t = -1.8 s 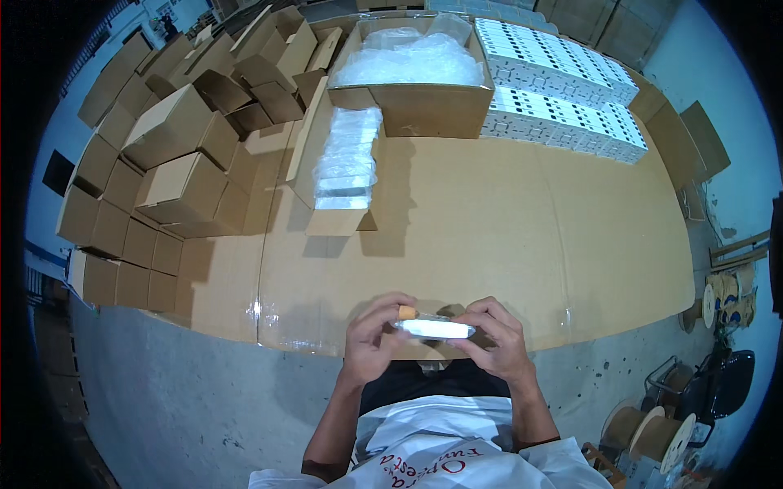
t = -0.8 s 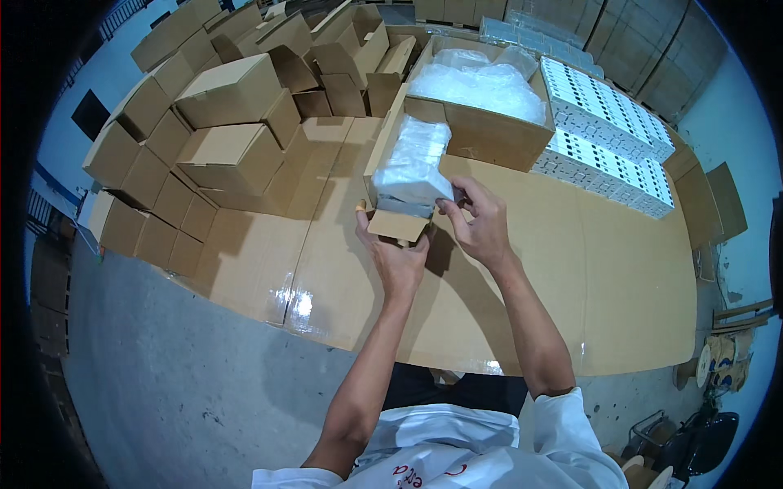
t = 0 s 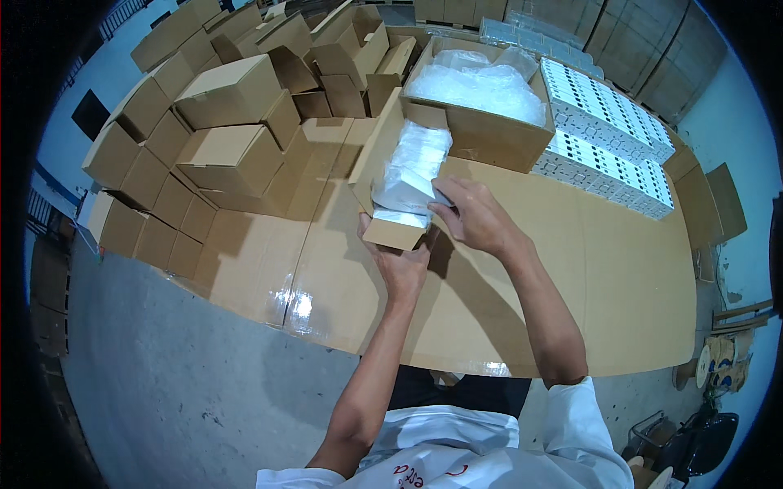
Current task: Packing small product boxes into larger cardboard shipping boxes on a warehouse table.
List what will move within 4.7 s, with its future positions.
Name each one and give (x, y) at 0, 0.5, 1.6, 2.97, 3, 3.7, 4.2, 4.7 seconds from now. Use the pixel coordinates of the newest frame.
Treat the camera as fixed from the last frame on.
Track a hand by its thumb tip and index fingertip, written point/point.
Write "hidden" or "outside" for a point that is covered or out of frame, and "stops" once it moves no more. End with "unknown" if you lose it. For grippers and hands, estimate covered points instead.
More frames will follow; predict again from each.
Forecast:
small white product in bubble wrap: (407, 193) (389, 199) hidden hidden hidden hidden hidden hidden
cardboard box filled with wrapped products: (405, 175) (401, 174) (454, 220) (496, 272) stops
left hand: (432, 233)/(365, 210) (412, 222)/(360, 210) (417, 278)/(407, 241) (450, 243)/(445, 208) (447, 243)/(444, 209) (455, 275)/(463, 247) (459, 275)/(466, 243) (457, 274)/(470, 248)
right hand: (436, 207)/(435, 191) (401, 219)/(407, 191) (515, 251)/(543, 214) (557, 281)/(566, 253) (555, 282)/(561, 256) (541, 320)/(542, 296) (544, 318)/(546, 292) (542, 318)/(538, 293)

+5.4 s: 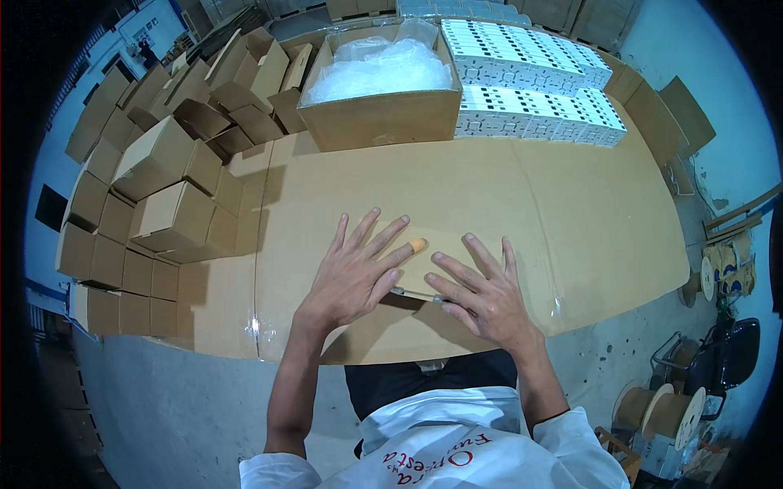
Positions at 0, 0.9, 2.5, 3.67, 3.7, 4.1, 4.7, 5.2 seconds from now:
cardboard box filled with wrapped products: (422, 267) (432, 261) (423, 247) (398, 263) (394, 265) (320, 302) (104, 277) (105, 262)
left hand: (396, 271)/(414, 242) (408, 288)/(403, 245) (398, 289)/(407, 264) (365, 296)/(358, 272) (360, 295)/(347, 270) (287, 331)/(260, 316) (140, 307)/(112, 298) (134, 282)/(110, 280)
right hand: (448, 307)/(428, 281) (447, 296)/(456, 289) (436, 280)/(434, 270) (458, 279)/(465, 232) (458, 278)/(473, 223) (388, 337)/(400, 265) (130, 295)/(122, 213) (131, 273)/(122, 216)

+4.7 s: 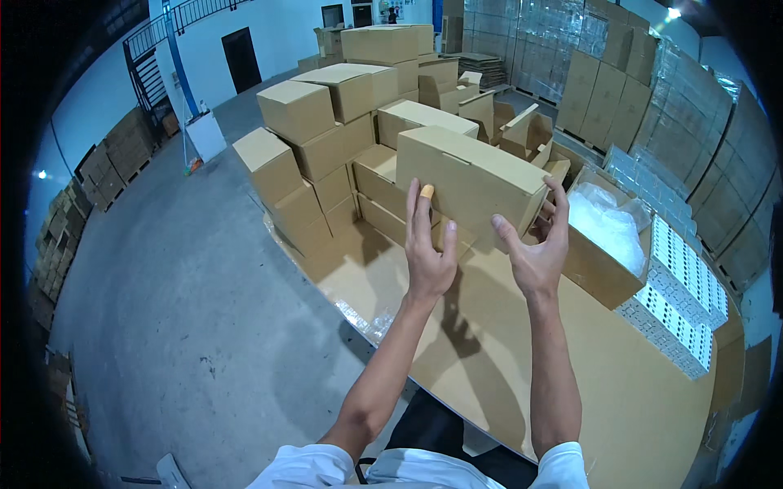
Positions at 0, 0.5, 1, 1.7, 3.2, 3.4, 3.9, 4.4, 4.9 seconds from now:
cardboard box filled with wrapped products: (471, 181) (430, 161) (410, 142) (409, 138) (425, 137) stops
empty cardboard box with open lid: (526, 134) (526, 134) (526, 134) (526, 134) (526, 134) (526, 134) (549, 135) (558, 110) (530, 268)
left hand: (448, 225)/(424, 188) (420, 194)/(393, 167) (419, 172)/(390, 149) (440, 171)/(399, 140) (568, 386)/(579, 361) (565, 371)/(575, 346) (574, 163)/(579, 146) (582, 138)/(585, 132) (546, 342)/(560, 322)
right hand: (494, 222)/(542, 181) (443, 192)/(482, 157) (430, 158)/(466, 130) (462, 140)/(479, 124) (611, 410)/(623, 392) (618, 406)/(627, 392) (607, 419)/(613, 411) (608, 420)/(612, 414) (563, 394)/(591, 366)

